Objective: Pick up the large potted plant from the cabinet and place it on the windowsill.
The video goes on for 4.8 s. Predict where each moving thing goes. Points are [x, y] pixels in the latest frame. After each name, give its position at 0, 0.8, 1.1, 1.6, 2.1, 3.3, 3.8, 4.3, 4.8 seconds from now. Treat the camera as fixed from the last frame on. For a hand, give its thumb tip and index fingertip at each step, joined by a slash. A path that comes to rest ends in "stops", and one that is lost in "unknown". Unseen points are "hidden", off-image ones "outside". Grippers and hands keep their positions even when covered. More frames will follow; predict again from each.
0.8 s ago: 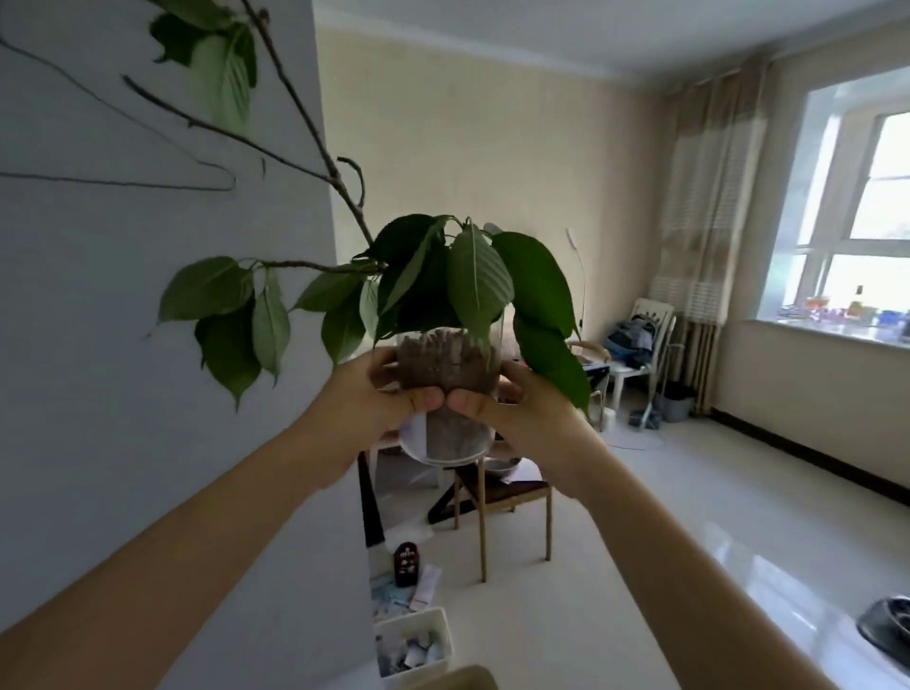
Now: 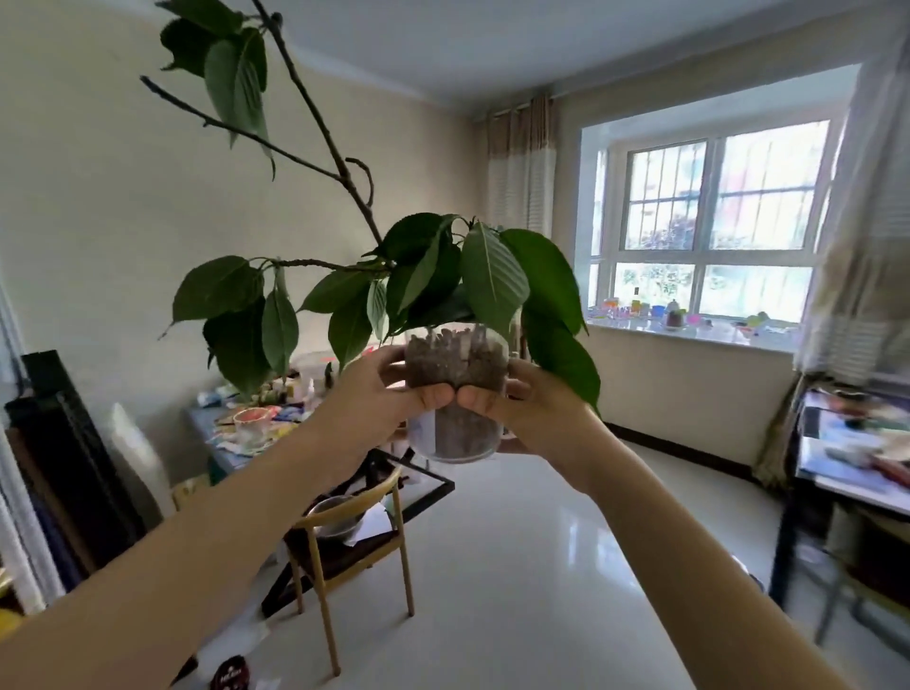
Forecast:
large leafy plant in clear pot: [455, 354] [625, 296] [647, 278] [629, 270] [630, 268] [622, 261] [633, 253] [628, 249] [637, 250]
left hand: [448, 388]/[430, 348] [620, 318]/[615, 301] [645, 293]/[636, 279] [626, 282]/[623, 271] [627, 278]/[623, 270] [620, 267]/[618, 262] [632, 259]/[630, 254] [626, 253]/[624, 249] [635, 255]/[634, 251]
right hand: [457, 391]/[473, 362] [626, 316]/[633, 305] [648, 293]/[655, 287] [628, 284]/[637, 277] [630, 279]/[636, 274] [622, 268]/[627, 264] [634, 259]/[637, 257] [627, 254]/[632, 252] [637, 256]/[641, 253]

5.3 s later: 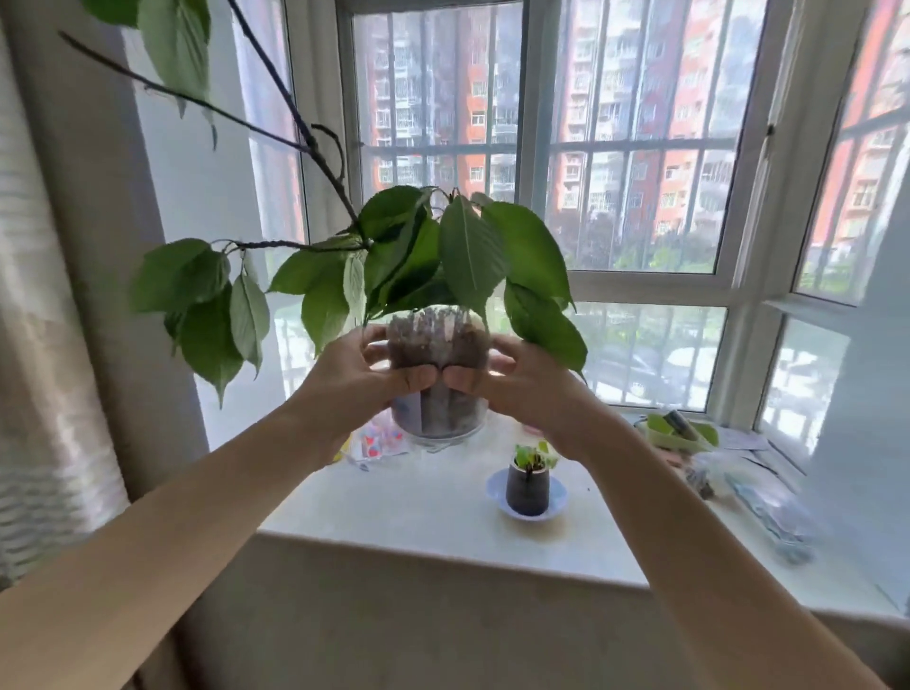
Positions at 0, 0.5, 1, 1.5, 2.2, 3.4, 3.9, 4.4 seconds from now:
large leafy plant in clear pot: [438, 339] [412, 322] [416, 318] [420, 356] [435, 446] [443, 474] stops
left hand: [436, 384]/[418, 338] [406, 346]/[400, 320] [414, 335]/[405, 315] [414, 372]/[413, 352] [429, 461]/[426, 438] [438, 487]/[431, 465] stops
right hand: [446, 377]/[452, 346] [415, 345]/[424, 326] [420, 336]/[426, 321] [422, 372]/[431, 360] [437, 460]/[444, 444] [444, 486]/[452, 468] stops

